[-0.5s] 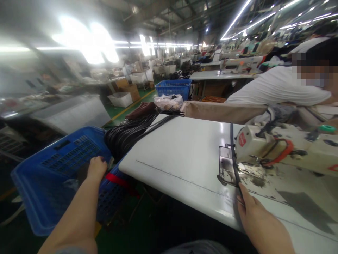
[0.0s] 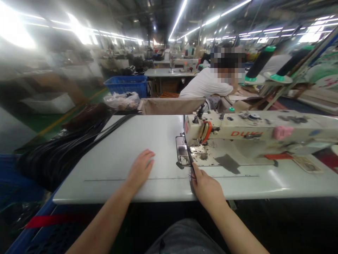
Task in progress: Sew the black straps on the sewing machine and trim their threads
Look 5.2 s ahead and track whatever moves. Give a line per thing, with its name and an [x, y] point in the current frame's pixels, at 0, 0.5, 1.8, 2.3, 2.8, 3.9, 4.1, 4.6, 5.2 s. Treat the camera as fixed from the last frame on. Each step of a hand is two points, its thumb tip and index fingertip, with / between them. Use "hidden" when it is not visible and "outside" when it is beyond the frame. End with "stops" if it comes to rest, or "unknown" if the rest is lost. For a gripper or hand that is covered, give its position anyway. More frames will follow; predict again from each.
black strap: [189, 150] [193, 161] [187, 150] [189, 149] [188, 149] [174, 129] [170, 131] [169, 135] [173, 141]
left hand: [151, 161]/[154, 156] [189, 170]/[193, 161] [191, 168]/[191, 157] [190, 163]/[191, 154] [190, 162]/[190, 153] [183, 149]/[185, 149] [183, 150]/[184, 150] [184, 156]/[187, 155] [195, 164]/[191, 159]
right hand: [197, 177]/[194, 164] [199, 175]/[196, 167] [203, 174]/[198, 174] [203, 175]/[199, 174] [203, 175]/[199, 174] stops

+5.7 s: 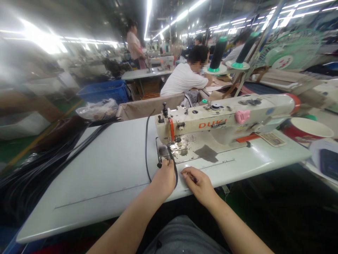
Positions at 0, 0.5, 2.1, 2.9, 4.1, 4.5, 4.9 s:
black strap: [147, 162] [136, 175] [175, 184] [178, 185] [173, 163] [166, 148] [163, 142]
black strap: hidden hidden [290, 221] [276, 204] [209, 168] [200, 167] [199, 166]
small thread snips: [191, 177] [237, 197] [255, 225] [276, 206] [218, 185] [213, 183] [211, 181]
right hand: [185, 173]/[182, 176] [230, 189]/[222, 193] [252, 211]/[251, 217] [260, 193]/[256, 198] [208, 182]/[210, 185] [202, 179]/[204, 177] [201, 178]/[203, 174]

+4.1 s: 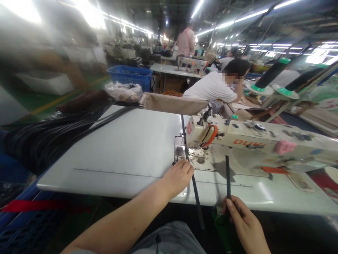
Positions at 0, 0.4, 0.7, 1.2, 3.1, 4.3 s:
black strap: [190, 168] [186, 150] [185, 143] [185, 139] hidden [176, 125]
black strap: [228, 187] [218, 182] [217, 181] [215, 183] [192, 171] [194, 169]
small thread snips: [236, 208] [230, 204] [228, 201] [226, 204] [198, 187] [205, 186]
left hand: [187, 171]/[192, 169] [188, 171]/[191, 169] [188, 172]/[192, 169] [186, 169]/[190, 167] [186, 142]/[186, 136] [180, 131]/[177, 134]
right hand: [226, 201]/[224, 205] [220, 196]/[219, 194] [220, 195]/[218, 190] [217, 196]/[215, 192] [195, 185]/[191, 173] [200, 180]/[199, 172]

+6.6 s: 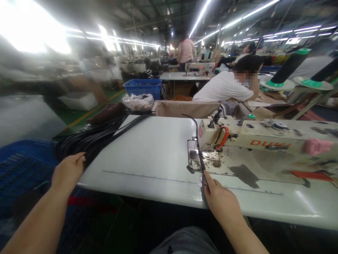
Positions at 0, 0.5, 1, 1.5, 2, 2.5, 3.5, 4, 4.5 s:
black strap: [201, 157] [199, 152] [199, 151] [203, 162] [207, 170] [208, 173] [203, 157] [203, 154] [199, 152]
right hand: [210, 185]/[206, 172] [207, 183]/[205, 170] [207, 183]/[205, 170] [209, 185]/[207, 172] [210, 185]/[208, 175] [221, 182]/[216, 176] [221, 186]/[215, 177] stops

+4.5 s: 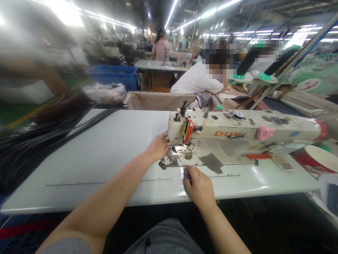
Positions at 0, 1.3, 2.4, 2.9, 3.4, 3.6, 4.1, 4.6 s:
black strap: [171, 146] [156, 129] [144, 158] [145, 155] [142, 158] [168, 184] [170, 184] [171, 183]
small thread snips: [188, 175] [188, 177] [194, 178] [244, 214] outside outside [244, 248] [289, 252]
left hand: [169, 144]/[173, 141] [167, 152]/[170, 152] [175, 176]/[177, 165] [177, 171]/[178, 163] [175, 174]/[175, 165] [175, 173]/[174, 164] [176, 174]/[174, 168] [178, 172]/[176, 164]
right hand: [190, 176]/[186, 170] [190, 176]/[186, 171] [192, 175]/[188, 171] [243, 205]/[229, 205] unknown

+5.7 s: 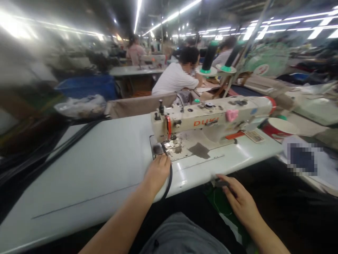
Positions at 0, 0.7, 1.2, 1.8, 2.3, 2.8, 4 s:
black strap: [170, 178] [173, 170] [163, 150] [158, 141] [155, 133] [153, 127] hidden
black strap: [222, 183] [193, 173] [190, 169] [186, 170] [185, 170] [185, 170] [169, 165]
small thread snips: [230, 189] [207, 189] [203, 183] [199, 185] [198, 184] [198, 185] [179, 177]
left hand: [167, 163]/[169, 159] [166, 162]/[168, 160] [167, 162]/[169, 159] [167, 162]/[169, 160] [162, 161]/[167, 156] [159, 160]/[165, 152] unknown
right hand: [222, 185]/[217, 178] [197, 187]/[194, 178] [193, 182]/[192, 175] [188, 182]/[188, 176] [188, 183]/[187, 177] [189, 182]/[186, 177] [175, 175]/[171, 166]

